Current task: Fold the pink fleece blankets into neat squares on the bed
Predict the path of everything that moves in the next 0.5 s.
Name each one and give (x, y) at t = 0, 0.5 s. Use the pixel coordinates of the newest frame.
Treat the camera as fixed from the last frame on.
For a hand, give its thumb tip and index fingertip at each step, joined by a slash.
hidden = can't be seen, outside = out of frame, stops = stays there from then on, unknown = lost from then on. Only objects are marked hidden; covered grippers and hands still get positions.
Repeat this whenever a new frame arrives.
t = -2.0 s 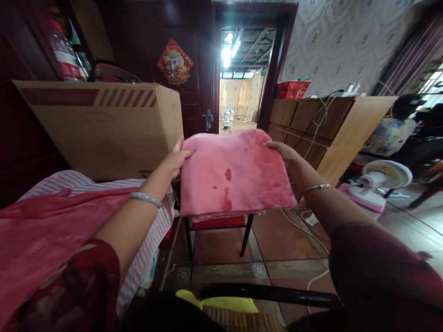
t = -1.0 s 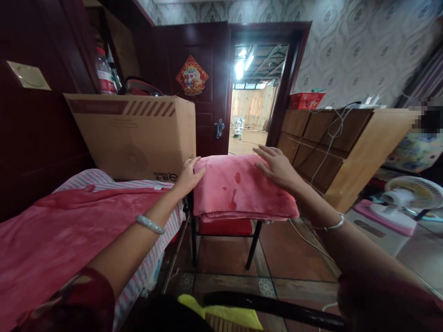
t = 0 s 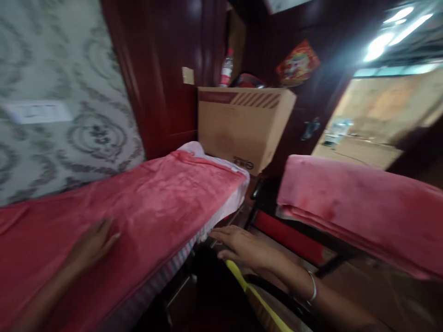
left hand: (120, 230)/(119, 222) (42, 323)/(38, 300)
right hand: (215, 259)/(204, 235) (161, 219)/(158, 207)

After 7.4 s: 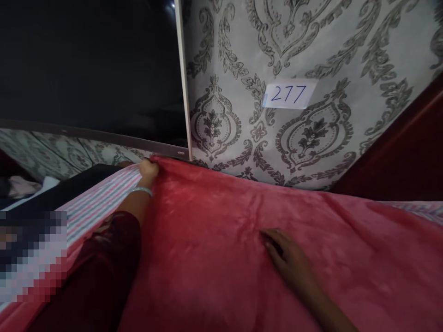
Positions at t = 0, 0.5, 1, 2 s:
large coral-pink fleece blanket: (270, 263) (267, 267) (279, 275) (270, 250)
left hand: (156, 164)/(152, 164) (174, 172)/(170, 171) unknown
right hand: (268, 241)/(258, 234) (267, 240)/(257, 231) (264, 235)/(256, 228) outside

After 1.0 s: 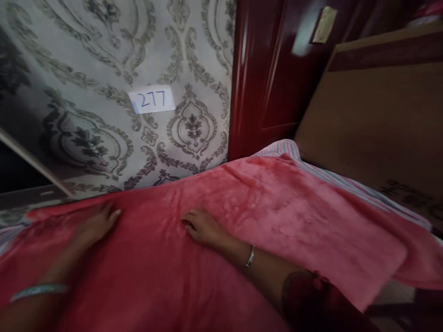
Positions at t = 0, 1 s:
large coral-pink fleece blanket: (204, 249) (209, 231)
right hand: (186, 227)/(179, 226) (294, 161)/(300, 161)

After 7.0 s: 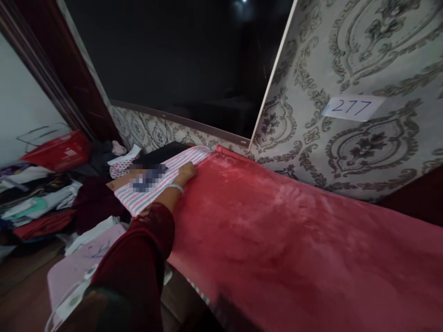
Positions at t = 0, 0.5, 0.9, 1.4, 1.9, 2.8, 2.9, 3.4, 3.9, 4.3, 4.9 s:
large coral-pink fleece blanket: (298, 249) (291, 256) (299, 265) (324, 281) (324, 281) (314, 265) (312, 262) (312, 261) (308, 256) (314, 263) (317, 267)
left hand: (196, 168)/(192, 168) (182, 176)/(180, 175) (161, 197)/(160, 197) (186, 190)/(190, 185) (222, 201)/(224, 201) (221, 187)/(223, 190) (221, 188)/(223, 191) (224, 193)/(225, 196) (203, 184)/(205, 181) (185, 169)/(186, 166) (183, 169)/(183, 171)

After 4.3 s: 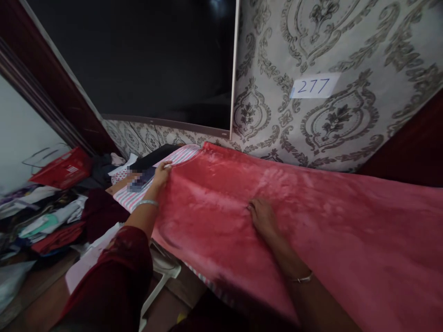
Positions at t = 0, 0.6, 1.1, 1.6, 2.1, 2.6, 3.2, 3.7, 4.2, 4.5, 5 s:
large coral-pink fleece blanket: (287, 231) (290, 233) (285, 227) (278, 225) (283, 230) (273, 226) (278, 224) (280, 221) (285, 225) (286, 240) (289, 253)
left hand: (173, 167)/(174, 165) (172, 168)/(173, 169) (244, 207)/(244, 201) (236, 191)/(236, 193) (236, 189)/(236, 193) (237, 191)/(236, 194) (238, 193)/(235, 196) (237, 195)/(234, 196) (234, 194)/(228, 196) (231, 212)/(224, 212) (230, 233)/(224, 226)
right hand: (249, 205)/(246, 208) (249, 205)/(245, 206) (249, 202)/(245, 203) (288, 200)/(285, 197) (364, 244)/(354, 236) (378, 243)/(366, 240) (379, 241)/(364, 238) (383, 229)/(379, 231) (432, 253)/(417, 259) (436, 307)/(428, 312) outside

